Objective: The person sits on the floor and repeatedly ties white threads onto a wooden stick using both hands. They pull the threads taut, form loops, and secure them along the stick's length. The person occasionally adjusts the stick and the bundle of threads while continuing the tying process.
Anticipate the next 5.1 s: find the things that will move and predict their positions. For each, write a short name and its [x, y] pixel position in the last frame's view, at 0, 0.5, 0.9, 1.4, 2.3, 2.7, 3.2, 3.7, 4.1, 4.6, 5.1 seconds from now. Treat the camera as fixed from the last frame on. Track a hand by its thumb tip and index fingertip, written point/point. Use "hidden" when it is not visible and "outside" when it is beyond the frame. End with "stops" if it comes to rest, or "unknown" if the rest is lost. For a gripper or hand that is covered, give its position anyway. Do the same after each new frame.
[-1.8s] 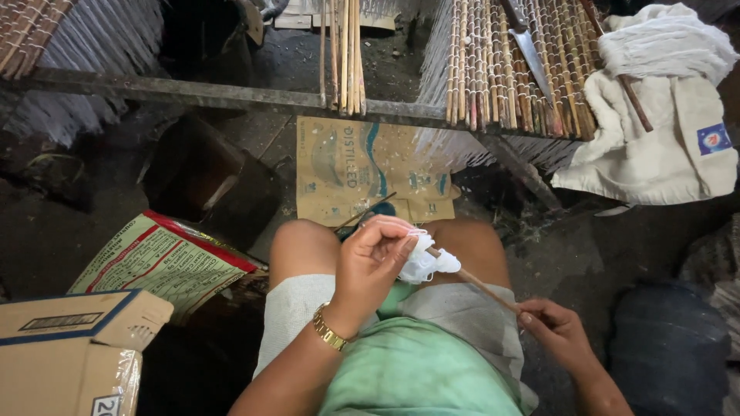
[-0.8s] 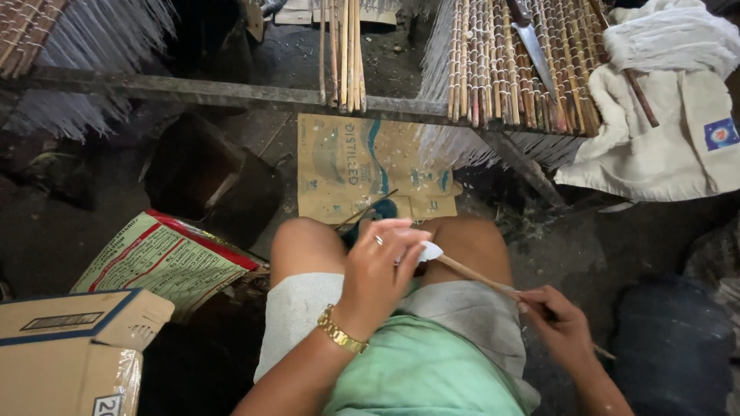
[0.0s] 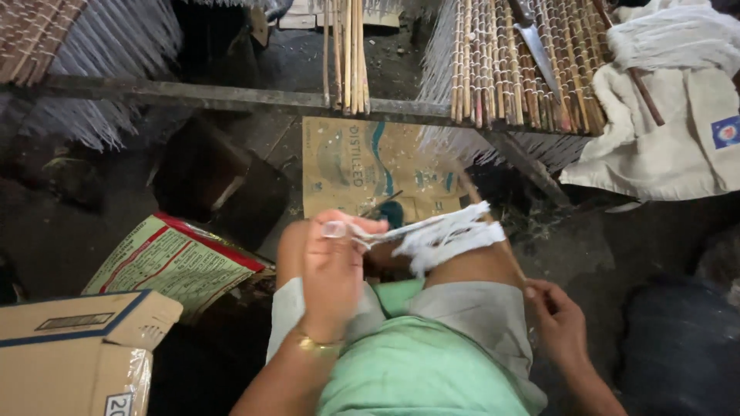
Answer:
long wooden stick: [511, 260] [499, 286] [483, 290] [489, 285] [491, 264] [483, 287] [484, 287] [481, 277] stops
bundle of white threads: [451, 240] [445, 257] [432, 280] [436, 273] [441, 256] [437, 265] [438, 260] [431, 267] [425, 261] [426, 268] [427, 267]
left hand: [343, 229]/[351, 225] [350, 212]/[357, 214] [352, 211]/[368, 215] [358, 215]/[367, 223] [384, 236]/[385, 222] [358, 223]/[360, 198] [409, 243]/[369, 195] [403, 257]/[410, 244] [386, 239]/[398, 240] [357, 225]/[366, 234] [371, 236]/[372, 236]
right hand: [529, 294]/[526, 287] [524, 303]/[517, 299] [517, 309]/[512, 301] [522, 308]/[517, 302] [519, 303]/[511, 303] [516, 307]/[509, 302] [506, 300]/[498, 296] [506, 293]/[494, 286] stops

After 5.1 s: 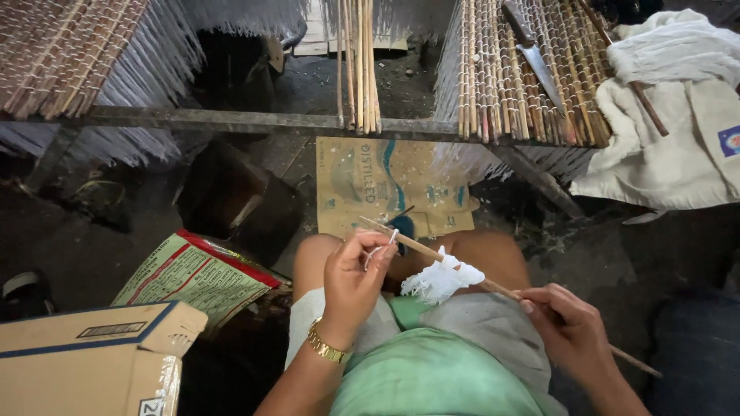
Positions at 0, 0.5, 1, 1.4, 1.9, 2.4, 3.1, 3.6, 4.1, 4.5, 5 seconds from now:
bundle of white threads: [442, 277] [455, 286] [453, 284] [453, 286] [454, 283] [454, 285] [457, 287] [458, 285] [457, 287] [445, 293] [449, 293]
left hand: [387, 246]/[387, 246] [336, 225]/[341, 227] [350, 231]/[354, 226] [353, 232]/[359, 227] [356, 235]/[360, 230] [360, 239]/[362, 237] [365, 247]/[364, 226] [369, 246]/[363, 230] [368, 249]/[364, 238] [381, 266]/[385, 252] [355, 246]/[358, 220]
right hand: [525, 303]/[514, 296] [539, 305]/[528, 297] [540, 307]/[530, 298] [540, 306]/[531, 298] [540, 306]/[528, 298] [539, 307]/[531, 299] [538, 306]/[527, 304] [536, 307]/[525, 303] [534, 309]/[524, 301] [526, 309]/[516, 308] [527, 311]/[520, 307]

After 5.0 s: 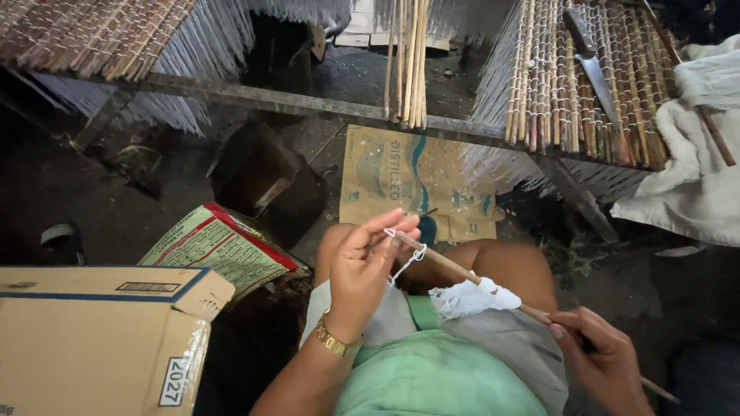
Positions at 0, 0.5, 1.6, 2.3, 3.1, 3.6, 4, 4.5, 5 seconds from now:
long wooden stick: [526, 310] [525, 313] [555, 311] [650, 294] [537, 288] [433, 221] [564, 290] [462, 247] [468, 263]
bundle of white threads: [474, 299] [471, 301] [492, 296] [525, 286] [454, 275] [422, 269] [476, 296] [546, 306] [499, 303]
left hand: [394, 238]/[399, 212] [400, 237]/[397, 217] [481, 284]/[494, 279] [453, 321]/[457, 302] [385, 218]/[411, 201] [436, 238]/[439, 268] [437, 266]/[456, 238] [337, 195]/[359, 178] [457, 264]/[466, 255]
right hand: [556, 328]/[547, 323] [554, 331]/[545, 325] [584, 332]/[574, 322] [705, 319]/[698, 313] [651, 353]/[638, 335] [481, 350]/[470, 336] [569, 298]/[568, 289] [547, 283]/[549, 270] [518, 286]/[516, 268]

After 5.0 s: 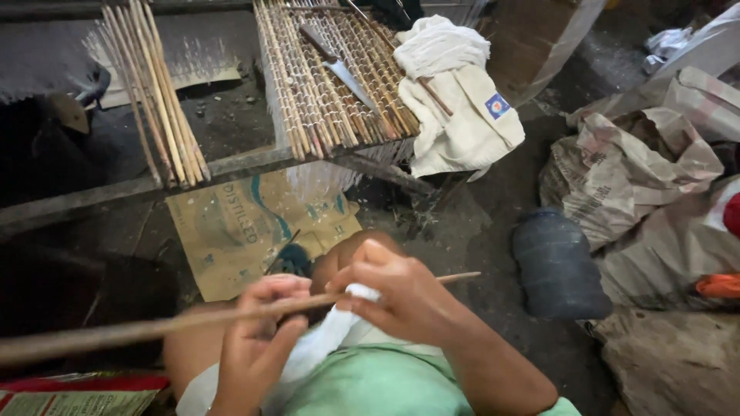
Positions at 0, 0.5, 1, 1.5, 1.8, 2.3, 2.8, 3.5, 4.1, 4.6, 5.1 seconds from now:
long wooden stick: [289, 306] [372, 282] [284, 276] [290, 273] [302, 271] [286, 270] [284, 277] [288, 273] [290, 289] [312, 275] [269, 274]
bundle of white threads: [330, 329] [344, 297] [319, 291] [319, 303] [316, 298] [308, 303] [326, 296] [336, 288] [330, 294] [320, 304] [306, 320]
left hand: [282, 311]/[287, 296] [256, 291]/[302, 257] [311, 286]/[314, 281] [312, 289]/[310, 279] [268, 280]/[268, 277] [258, 281]/[270, 281] [314, 292]/[313, 292] [319, 292]/[318, 290] [321, 301]/[314, 311] [249, 293]/[254, 289] [236, 277]/[257, 298]
right hand: [338, 302]/[331, 287] [331, 302]/[328, 284] [330, 265]/[330, 266] [329, 276]/[346, 281] [318, 276]/[341, 273] [318, 277]/[322, 274] [322, 283]/[325, 279] [321, 280]/[330, 273] [317, 289]/[332, 280] [331, 277]/[325, 272] [311, 280]/[282, 269]

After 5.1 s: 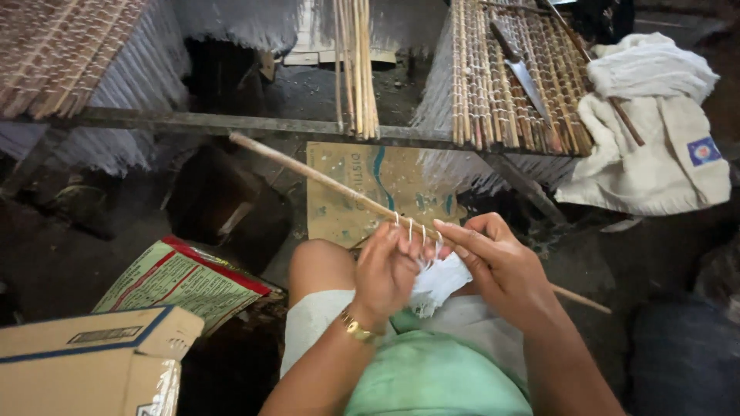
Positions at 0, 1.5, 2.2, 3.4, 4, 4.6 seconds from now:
long wooden stick: [422, 229] [522, 167] [520, 212] [383, 200] [363, 201] [365, 196]
bundle of white threads: [439, 281] [545, 233] [521, 254] [478, 264] stops
left hand: [393, 222]/[403, 246] [369, 197]/[375, 187] [408, 206]/[419, 172] [441, 232]/[455, 236] [436, 240]/[442, 243] [473, 260]/[468, 249]
right hand: [456, 248]/[435, 229] [579, 187]/[580, 177] [538, 221]/[541, 213] [497, 244]/[518, 266] [487, 243]/[497, 253] [489, 238]/[497, 256]

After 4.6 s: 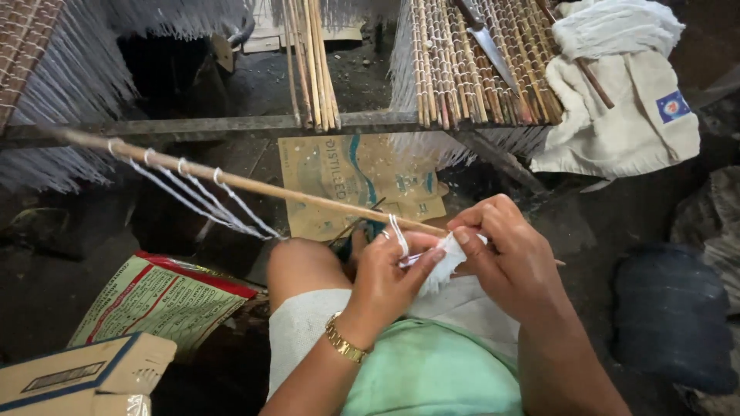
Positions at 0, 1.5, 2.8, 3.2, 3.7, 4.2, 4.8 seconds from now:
long wooden stick: [318, 201] [300, 204] [341, 198] [266, 201] [254, 192] [258, 190] [261, 186]
bundle of white threads: [444, 259] [432, 263] [442, 239] [442, 249] [441, 241] [437, 256] [435, 258]
left hand: [442, 254]/[437, 242] [346, 220]/[364, 244] [422, 212]/[436, 200] [433, 245]/[417, 248] [420, 243]/[426, 233] [406, 236]/[394, 235] [384, 221]/[396, 223]
right hand: [454, 232]/[464, 249] [444, 237]/[435, 228] [469, 230]/[450, 204] [465, 225]/[472, 226] [462, 222]/[457, 230] [447, 225]/[462, 232] [449, 225]/[464, 232]

